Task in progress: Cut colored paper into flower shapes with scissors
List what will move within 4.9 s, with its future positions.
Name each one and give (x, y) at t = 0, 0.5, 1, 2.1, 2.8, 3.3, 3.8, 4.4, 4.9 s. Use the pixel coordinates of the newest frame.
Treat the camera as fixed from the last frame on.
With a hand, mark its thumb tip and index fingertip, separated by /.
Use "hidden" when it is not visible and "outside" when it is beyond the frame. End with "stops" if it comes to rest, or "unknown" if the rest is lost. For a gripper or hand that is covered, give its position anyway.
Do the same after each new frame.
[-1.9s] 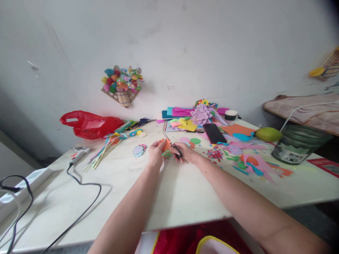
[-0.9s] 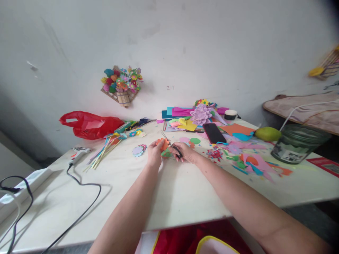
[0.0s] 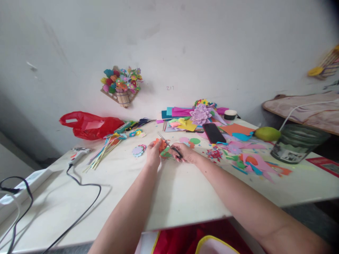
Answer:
black-handled scissors: (172, 147) (173, 146) (177, 142) (178, 142) (181, 142) (181, 143) (179, 140) (178, 141) (176, 141)
orange paper flower: (161, 145) (161, 144) (166, 145) (169, 146) (145, 138) (141, 149) stops
left hand: (163, 139)/(162, 142) (162, 138)/(162, 141) (166, 140)/(168, 142) (164, 144)/(164, 145) (143, 138)/(141, 139) (129, 146)/(128, 144) (160, 147)/(156, 148) (166, 153)/(162, 149) (169, 153)/(165, 150)
right hand: (168, 152)/(171, 152) (167, 151)/(172, 151) (170, 147)/(173, 142) (173, 146)/(175, 140) (175, 144)/(178, 140) (174, 144)/(178, 141) (174, 144)/(177, 142) (175, 148)/(178, 144) (175, 149)/(174, 142)

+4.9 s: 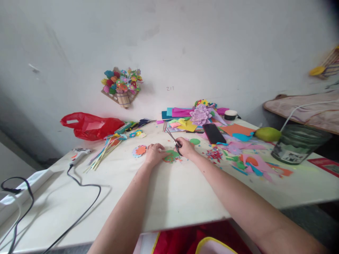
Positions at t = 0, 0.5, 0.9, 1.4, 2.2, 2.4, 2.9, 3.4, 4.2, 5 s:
black-handled scissors: (175, 142) (175, 142) (176, 142) (174, 144) (179, 141) (179, 141) (178, 140) (177, 146) (175, 155) (175, 155)
green paper circle: (170, 155) (169, 153) (170, 152) (168, 151) (169, 149) (171, 149) (170, 151) (160, 140) (166, 143) (167, 146)
left hand: (168, 154)/(164, 150) (170, 156)/(167, 151) (169, 154)/(168, 148) (168, 154)/(168, 148) (165, 147)/(164, 147) (166, 148)/(165, 146) (169, 150)/(169, 148) (161, 139)/(159, 141) (167, 144)/(165, 145) (168, 146)/(165, 148)

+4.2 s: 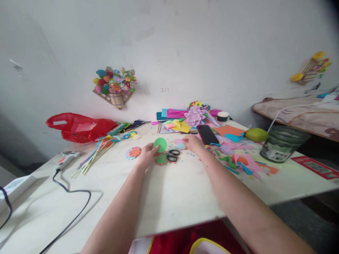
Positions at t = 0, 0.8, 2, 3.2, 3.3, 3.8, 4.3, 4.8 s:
light blue paper flower: (180, 146) hidden hidden (165, 148) stops
left hand: (162, 145)/(160, 147) (163, 148)/(160, 150) (163, 148)/(160, 150) (164, 149)/(165, 149) (163, 147)/(165, 149) (166, 150)/(165, 152) stops
right hand: (184, 142)/(181, 140) (182, 146)/(180, 147) (179, 147)/(179, 146) (169, 145)/(170, 145) (169, 145)/(170, 144) (167, 146)/(169, 145) (168, 141)/(170, 144) (165, 148)/(172, 151)

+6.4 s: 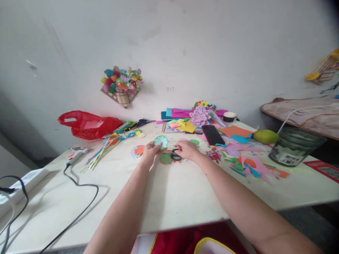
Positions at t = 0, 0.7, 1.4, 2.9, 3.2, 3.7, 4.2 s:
black-handled scissors: (173, 155) (175, 153) (179, 142) (173, 148) stops
right hand: (176, 151)/(174, 148) (179, 153)/(173, 150) (175, 144)/(175, 142) (173, 148)/(175, 155) (172, 148)/(175, 155) stops

